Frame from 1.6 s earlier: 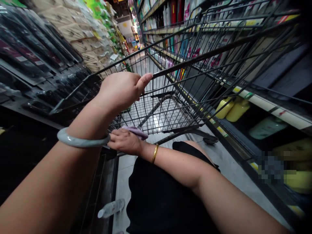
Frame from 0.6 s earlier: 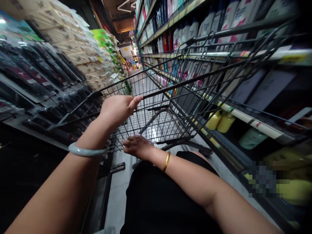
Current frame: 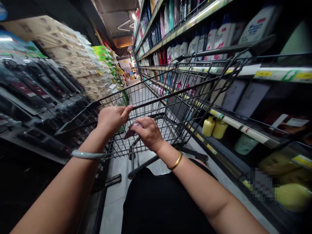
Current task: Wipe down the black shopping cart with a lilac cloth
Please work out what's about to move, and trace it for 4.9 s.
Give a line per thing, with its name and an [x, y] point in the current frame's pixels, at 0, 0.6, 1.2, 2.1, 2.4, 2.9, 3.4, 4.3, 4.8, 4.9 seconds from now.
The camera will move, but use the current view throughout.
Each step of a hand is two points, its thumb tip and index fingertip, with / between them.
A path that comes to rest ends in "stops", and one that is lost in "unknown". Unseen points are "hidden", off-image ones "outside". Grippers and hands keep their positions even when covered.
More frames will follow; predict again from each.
black wire shopping cart: [146, 114] [144, 111] [148, 109] [150, 110] [146, 113] [142, 112] [143, 115] [140, 119] [134, 122] [134, 124]
lilac cloth: [133, 130] [156, 124] [157, 107] [180, 98] [181, 93] [204, 79] [240, 69] [192, 107] [185, 134] [180, 135]
left hand: [132, 106]/[124, 120] [127, 102]/[121, 118] [132, 96]/[128, 107] [178, 84]/[166, 97] [167, 86]/[159, 101] [164, 90]/[153, 106] [164, 91]/[151, 108] [165, 90]/[159, 108] [163, 91]/[160, 105] [162, 92]/[160, 105]
right hand: [133, 131]/[131, 131] [146, 122]/[143, 123] [160, 111]/[154, 109] [177, 100]/[172, 96] [183, 96]/[177, 92] [208, 80]/[208, 73] [238, 69]/[246, 56] [182, 115]/[177, 116] [161, 140]/[165, 143] [160, 143]/[163, 144]

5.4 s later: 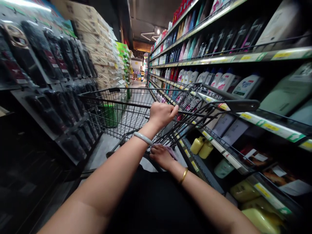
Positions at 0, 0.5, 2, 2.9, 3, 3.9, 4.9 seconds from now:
black wire shopping cart: [145, 120] [143, 120] [141, 128] [153, 124] [153, 125] [149, 127] [132, 146]
lilac cloth: [170, 151] [168, 137] outside [196, 94] [192, 92] [164, 110] [127, 109]
left hand: [179, 105]/[172, 115] [175, 107]/[167, 119] [194, 109]/[191, 110] [148, 83]/[155, 89] [152, 72]/[162, 72] [135, 86]/[142, 93] [76, 87]/[97, 98]
right hand: [150, 156]/[152, 156] [166, 139]/[164, 139] outside [192, 80]/[191, 88] [182, 81]/[182, 91] [155, 72]/[155, 79] [124, 106]/[117, 80]

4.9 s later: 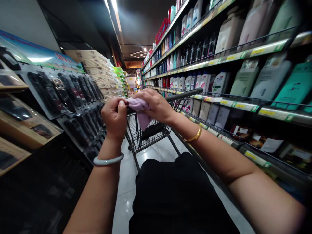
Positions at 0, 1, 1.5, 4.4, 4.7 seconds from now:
black wire shopping cart: [146, 127] [141, 124] [147, 127] [155, 116] [157, 114]
lilac cloth: [140, 109] [134, 121] [147, 116] [159, 116] [151, 122]
left hand: [122, 103]/[127, 106] [109, 108]/[118, 109] [142, 123]/[144, 120] [149, 115]/[146, 106] [151, 114]/[150, 105]
right hand: [139, 108]/[134, 97] [134, 120]/[128, 117] [144, 116]/[139, 112] [158, 118]/[159, 113] [149, 125]/[150, 119]

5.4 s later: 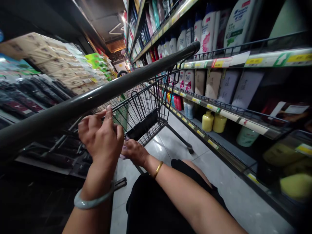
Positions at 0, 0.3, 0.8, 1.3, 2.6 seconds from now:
black wire shopping cart: [129, 117] [130, 117] [129, 119] [121, 123] [117, 123]
lilac cloth: [124, 151] [131, 142] [141, 133] [152, 122] [162, 110]
left hand: [118, 123]/[110, 105] [118, 122]/[110, 107] [113, 124]/[105, 111] [96, 141]/[83, 124] [149, 101]/[145, 90]
right hand: [122, 155]/[117, 153] [133, 139]/[133, 132] unknown

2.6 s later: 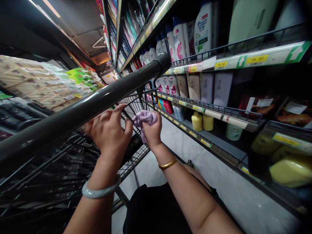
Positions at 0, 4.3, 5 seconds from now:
lilac cloth: [145, 122] hidden [156, 47]
left hand: [127, 116]/[123, 105] [124, 113]/[122, 109] [121, 118]/[120, 115]

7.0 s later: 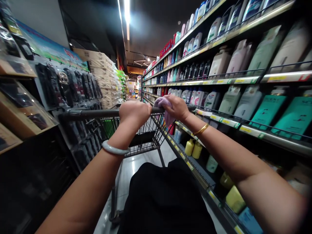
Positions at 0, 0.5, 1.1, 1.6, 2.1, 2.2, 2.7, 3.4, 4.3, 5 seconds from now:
black wire shopping cart: [138, 132] [139, 132] [142, 135] [142, 134] [143, 131] [143, 131] [144, 129] [141, 126] [144, 122] [141, 122]
lilac cloth: [166, 109] [177, 108] [175, 110] [170, 113] [173, 88] [167, 98] [162, 106] [168, 104] [168, 117] [154, 117]
left hand: [149, 103]/[142, 110] [149, 104]/[142, 111] [140, 104]/[131, 112] [130, 103]/[121, 112] [124, 102]/[115, 109] [123, 102]/[113, 109] [117, 101]/[110, 109] [160, 102]/[155, 110] [152, 104]/[148, 113] [135, 104]/[137, 110]
right hand: [162, 103]/[161, 99] [171, 101]/[172, 102] [172, 104]/[174, 102] [170, 118]/[166, 103] [174, 92]/[172, 91] [169, 100]/[169, 97] [160, 105]/[162, 102] [166, 103]/[169, 101] [164, 116]/[167, 114] [153, 123]/[154, 118]

